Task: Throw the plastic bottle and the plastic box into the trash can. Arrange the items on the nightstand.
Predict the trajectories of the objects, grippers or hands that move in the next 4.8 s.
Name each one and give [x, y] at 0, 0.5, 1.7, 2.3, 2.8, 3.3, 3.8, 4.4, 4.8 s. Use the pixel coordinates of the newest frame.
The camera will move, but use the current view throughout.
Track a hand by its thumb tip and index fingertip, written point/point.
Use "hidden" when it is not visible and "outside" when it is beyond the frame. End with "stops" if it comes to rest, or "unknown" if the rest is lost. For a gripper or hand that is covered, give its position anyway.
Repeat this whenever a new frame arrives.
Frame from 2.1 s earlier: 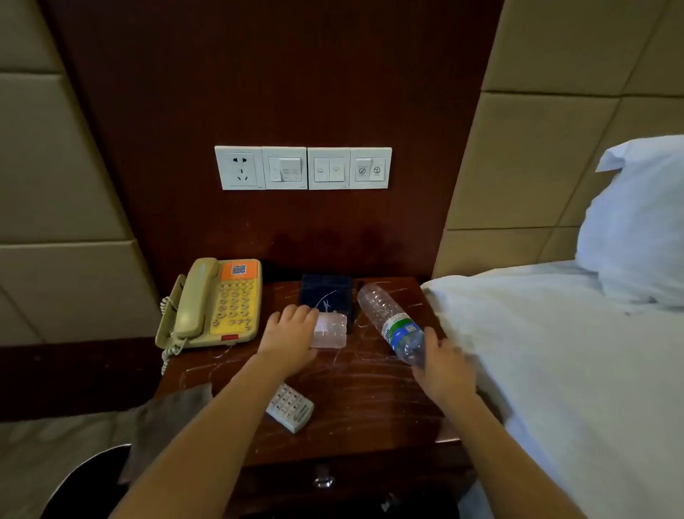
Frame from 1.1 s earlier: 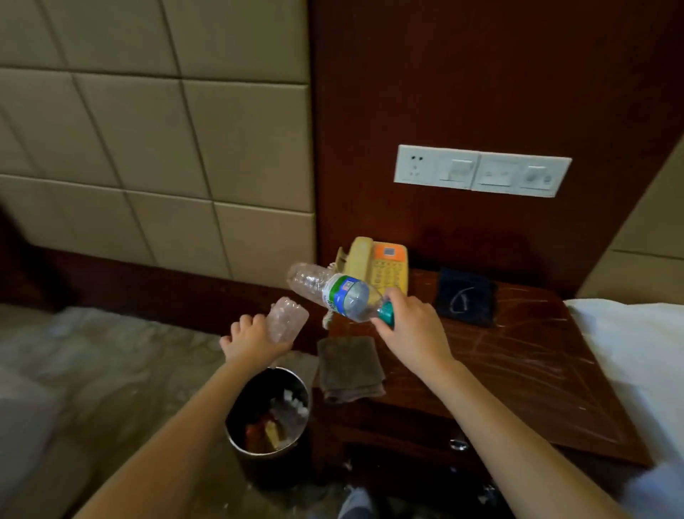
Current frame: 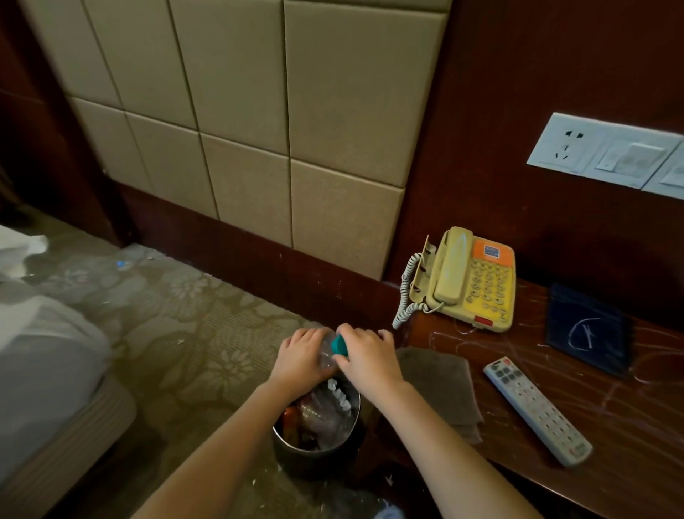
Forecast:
clear plastic water bottle: [329, 349] [326, 405] [326, 405] hidden hidden hidden hidden hidden hidden
white remote control: [538, 411] [538, 411] [590, 394] [665, 406] [673, 403] [673, 403] [673, 403] [676, 415] outside
dark blue notepad holder: [589, 330] [589, 330] [589, 330] [589, 330] [587, 328] [596, 324] [562, 324] [559, 325] [568, 318]
left hand: [342, 357]/[331, 322] [322, 386]/[310, 344] [499, 379]/[485, 347] [571, 331]/[547, 310] [573, 321]/[551, 318] [559, 320]/[566, 320] [545, 324]/[536, 322] [536, 334]/[538, 327] [538, 328]/[550, 321]
right hand: [333, 351]/[336, 328] [368, 355]/[366, 332] [580, 413]/[593, 367] [639, 416]/[653, 378] [624, 353]/[620, 345] [638, 359]/[642, 355] [622, 336]/[615, 339] [600, 386]/[616, 363] [630, 404]/[631, 385]

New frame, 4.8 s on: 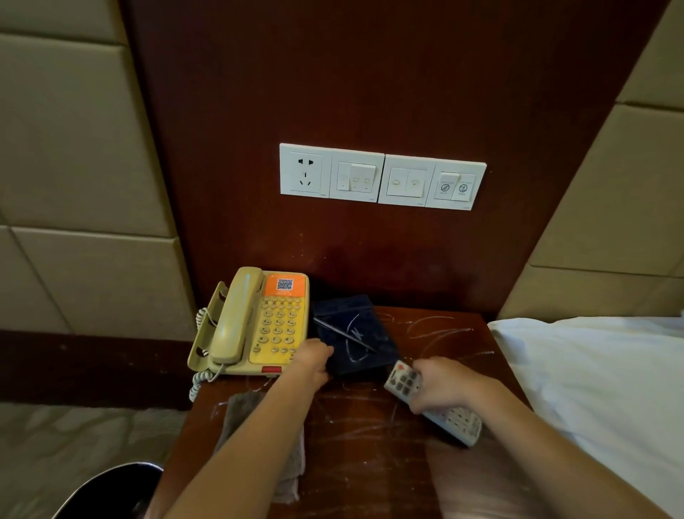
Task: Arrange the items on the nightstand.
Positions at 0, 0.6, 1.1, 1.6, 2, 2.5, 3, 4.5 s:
white remote control: [433, 403] [378, 320] [326, 320] [302, 319] [314, 321] [293, 315] [296, 318] [269, 312]
dark blue notepad holder: [354, 336] [327, 308] [295, 307] [279, 305] [279, 305] [279, 305] [282, 310] [263, 307]
thin dark pencil: [344, 334] [313, 305] [279, 303] [261, 303] [261, 303] [261, 303] hidden hidden
yellow corded telephone: [253, 323] [253, 323] [253, 323] [253, 323] [256, 326] [256, 325] [256, 326] [231, 322]
left hand: [331, 355]/[338, 344] [300, 327]/[308, 314] [268, 315]/[269, 309] [232, 295]/[219, 289] [252, 309]/[227, 305] [255, 319]/[224, 306] [242, 315]/[194, 299] [211, 313]/[182, 313]
right hand: [408, 407]/[410, 385] [364, 305]/[368, 302] [313, 299]/[331, 308] [293, 300]/[315, 306] [307, 302]/[328, 304] [278, 301]/[305, 286] [295, 303]/[332, 300] [266, 303]/[296, 297]

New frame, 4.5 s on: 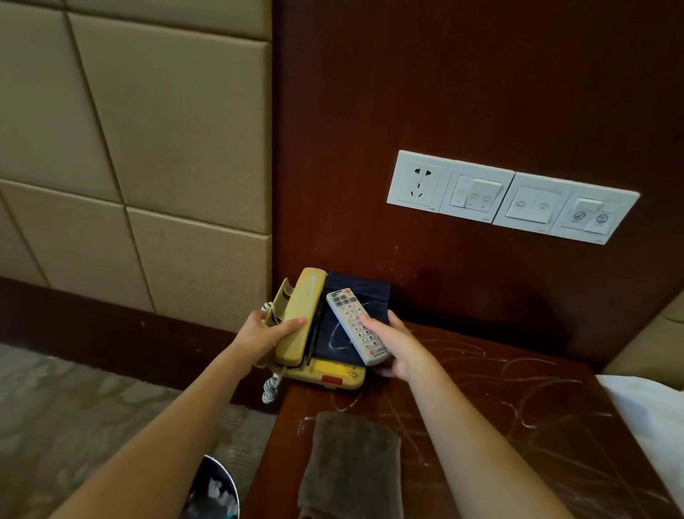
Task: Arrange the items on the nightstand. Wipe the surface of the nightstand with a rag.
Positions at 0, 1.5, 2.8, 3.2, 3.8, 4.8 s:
gray-brown rag: [353, 469] [357, 497] outside outside outside outside
left hand: [303, 318]/[268, 313] outside/[359, 458] outside outside outside/[341, 506] outside
right hand: [357, 316]/[382, 313] outside/[398, 504] outside outside outside/[355, 518] outside

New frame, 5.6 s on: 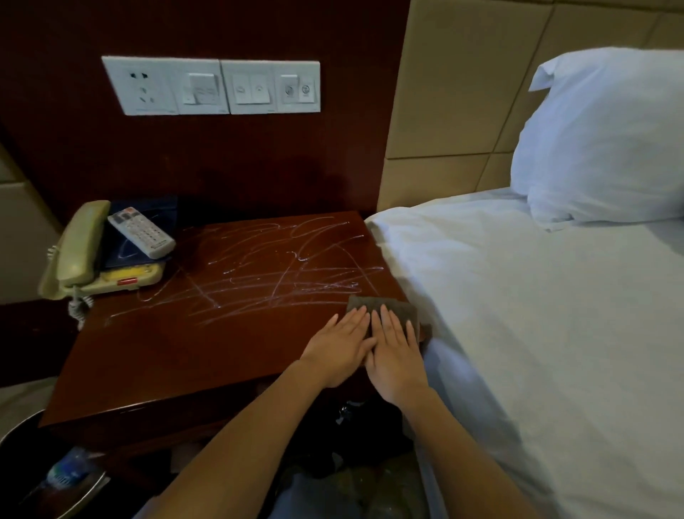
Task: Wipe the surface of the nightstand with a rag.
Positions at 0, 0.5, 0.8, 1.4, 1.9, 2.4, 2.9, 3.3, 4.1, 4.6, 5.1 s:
gray-brown rag: [383, 323] [380, 311] [365, 342] [358, 323] [350, 250] [353, 267] [353, 343] [355, 340] [347, 226] [354, 259] [351, 346]
left hand: [374, 337]/[370, 309] [371, 322]/[365, 295] [355, 360]/[349, 327] [353, 331]/[344, 304] [340, 250]/[338, 241] [344, 268]/[340, 258] [328, 352]/[336, 332] [324, 348]/[323, 319] [330, 226]/[335, 220] [337, 269]/[347, 253] [335, 360]/[333, 339]
right hand: [364, 340]/[375, 306] [365, 323]/[368, 292] [345, 360]/[353, 323] [330, 346]/[347, 302] [330, 263]/[340, 237] [331, 281]/[341, 252] [319, 362]/[340, 325] [328, 346]/[347, 315] [333, 231]/[338, 215] [338, 271]/[347, 246] [315, 363]/[340, 328]

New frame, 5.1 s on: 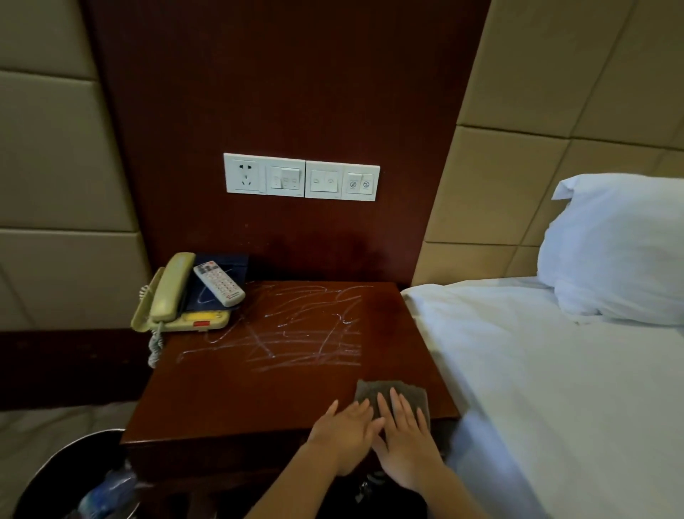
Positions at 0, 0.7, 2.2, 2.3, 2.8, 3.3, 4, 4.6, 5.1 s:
gray-brown rag: [392, 411] [353, 322] [370, 369] [376, 356] [387, 293] [331, 298] [321, 380] [291, 332] [282, 355]
left hand: [378, 422]/[375, 401] [332, 332]/[337, 312] [349, 385]/[353, 357] [358, 371]/[361, 346] [375, 301]/[375, 287] [316, 309]/[316, 292] [303, 386]/[305, 360] [289, 336]/[284, 316] [279, 361]/[275, 338]
right hand: [361, 422]/[380, 392] [340, 321]/[343, 306] [353, 370]/[358, 348] [362, 357]/[366, 337] [378, 294]/[382, 283] [319, 298]/[322, 286] [316, 386]/[318, 360] [290, 338]/[290, 318] [279, 366]/[283, 342]

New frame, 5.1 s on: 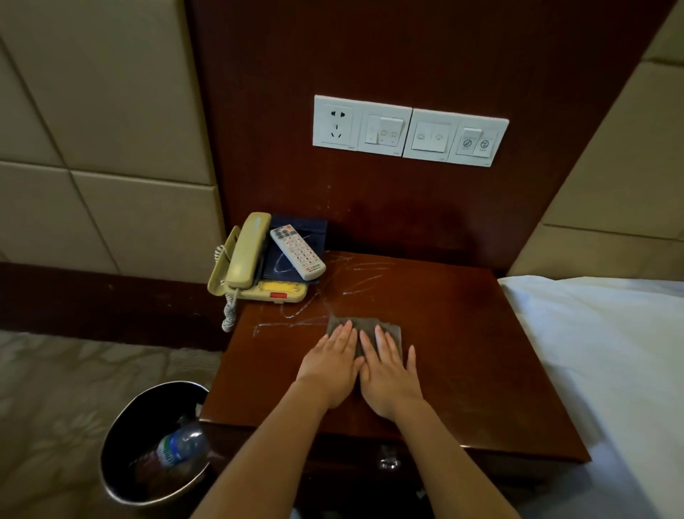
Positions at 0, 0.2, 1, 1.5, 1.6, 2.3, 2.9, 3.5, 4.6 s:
gray-brown rag: [364, 345] [375, 367] [285, 328] [316, 345] [357, 352] [496, 396] [263, 362] [258, 344] [219, 424]
left hand: [361, 352]/[356, 322] [374, 377]/[369, 342] [280, 334]/[280, 308] [317, 344]/[312, 320] [359, 354]/[352, 327] [493, 415]/[485, 376] [257, 382]/[254, 344] [275, 331]/[243, 311] [209, 395]/[219, 413]
right hand: [361, 357]/[364, 328] [373, 383]/[378, 350] [279, 338]/[285, 312] [310, 373]/[318, 330] [353, 371]/[358, 336] [493, 408]/[495, 374] [260, 371]/[264, 340] [293, 367]/[301, 338] [294, 374]/[303, 342]

